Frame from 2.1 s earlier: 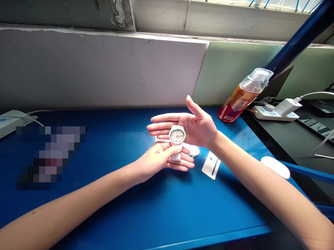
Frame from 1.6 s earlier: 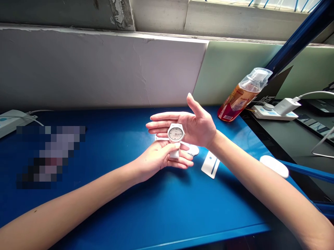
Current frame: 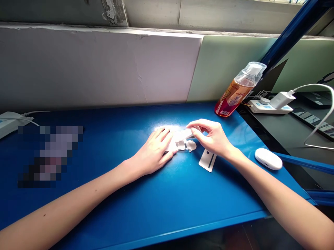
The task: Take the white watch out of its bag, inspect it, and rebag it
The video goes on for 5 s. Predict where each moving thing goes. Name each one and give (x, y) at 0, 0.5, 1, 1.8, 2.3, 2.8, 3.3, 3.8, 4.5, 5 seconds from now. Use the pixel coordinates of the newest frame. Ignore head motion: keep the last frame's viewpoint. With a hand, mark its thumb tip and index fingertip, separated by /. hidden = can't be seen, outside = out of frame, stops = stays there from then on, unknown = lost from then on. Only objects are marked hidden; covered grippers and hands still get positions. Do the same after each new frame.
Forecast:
white wristwatch: (180, 136) (179, 138) (177, 140) (177, 140) (178, 140) (178, 141) stops
right hand: (193, 130)/(187, 129) (198, 129)/(193, 129) (190, 140)/(185, 134) (188, 143)/(186, 144) (186, 145)/(185, 142) (190, 144)/(188, 144) (186, 153)/(180, 145) (190, 139)/(187, 140) (184, 148)/(179, 145) (183, 149)/(178, 147)

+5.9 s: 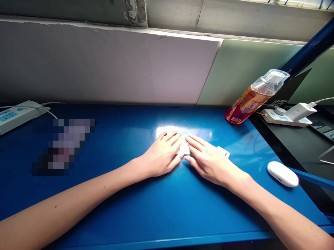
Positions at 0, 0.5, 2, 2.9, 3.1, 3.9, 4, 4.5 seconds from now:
white wristwatch: (184, 147) (184, 146) (187, 146) (189, 142) (197, 140) (189, 148) stops
clear plastic bag with round zipper tag: (184, 147) (184, 147) (187, 147) (189, 142) (195, 143) (189, 149) stops
left hand: (183, 155)/(185, 139) (182, 157)/(184, 137) (181, 153)/(183, 137) (183, 154)/(187, 139) (180, 155)/(185, 133) (187, 164)/(185, 137) stops
right hand: (186, 157)/(182, 144) (192, 156)/(187, 137) (205, 140)/(191, 134) (203, 140)/(198, 138) (207, 130)/(208, 138) (199, 137)/(197, 130) (197, 148)/(194, 132) (196, 168)/(189, 134)

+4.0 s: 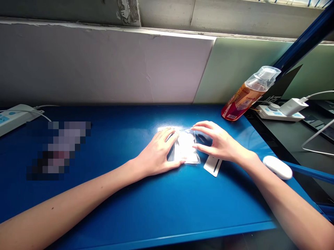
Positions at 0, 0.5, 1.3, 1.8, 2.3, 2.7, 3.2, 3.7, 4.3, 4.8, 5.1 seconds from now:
left hand: (185, 162)/(181, 135) (183, 161)/(181, 136) (182, 159)/(179, 132) (182, 156)/(178, 132) stops
right hand: (194, 146)/(190, 131) (193, 166)/(186, 133) (191, 162)/(187, 130) (193, 160)/(190, 127) (193, 159)/(190, 128) (194, 160)/(191, 126) (194, 160)/(190, 126) (193, 159)/(190, 128) stops

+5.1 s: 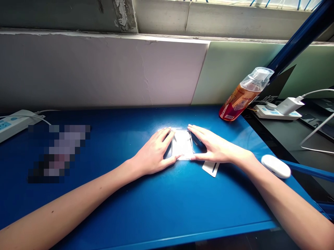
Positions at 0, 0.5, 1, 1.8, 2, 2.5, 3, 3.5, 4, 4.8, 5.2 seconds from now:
white wristwatch: (182, 144) (182, 144) (182, 144) (178, 139) (179, 140) stops
left hand: (179, 157)/(175, 133) (179, 157)/(175, 133) (179, 157)/(176, 133) (176, 151)/(171, 133) (176, 155)/(175, 134) stops
right hand: (190, 159)/(189, 128) (189, 159)/(188, 129) (190, 159)/(187, 129) (193, 143)/(190, 140) (191, 149)/(185, 131) (191, 151)/(185, 129) (193, 152)/(189, 126) (194, 155)/(188, 130) (194, 155)/(190, 130) (196, 155)/(192, 130) unknown

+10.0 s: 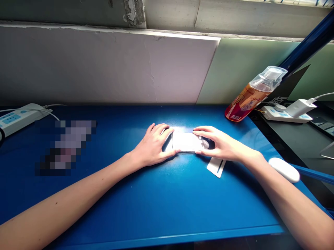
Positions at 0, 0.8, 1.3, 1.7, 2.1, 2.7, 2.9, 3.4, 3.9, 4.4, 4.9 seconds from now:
right hand: (197, 154)/(192, 135) (197, 154)/(190, 133) (197, 155)/(192, 132) (198, 150)/(193, 130) (202, 142)/(194, 130) (201, 142)/(193, 136) (201, 142)/(193, 136) (207, 138)/(198, 133) (201, 139)/(196, 136) (200, 140)/(195, 136) (199, 144)/(195, 140)

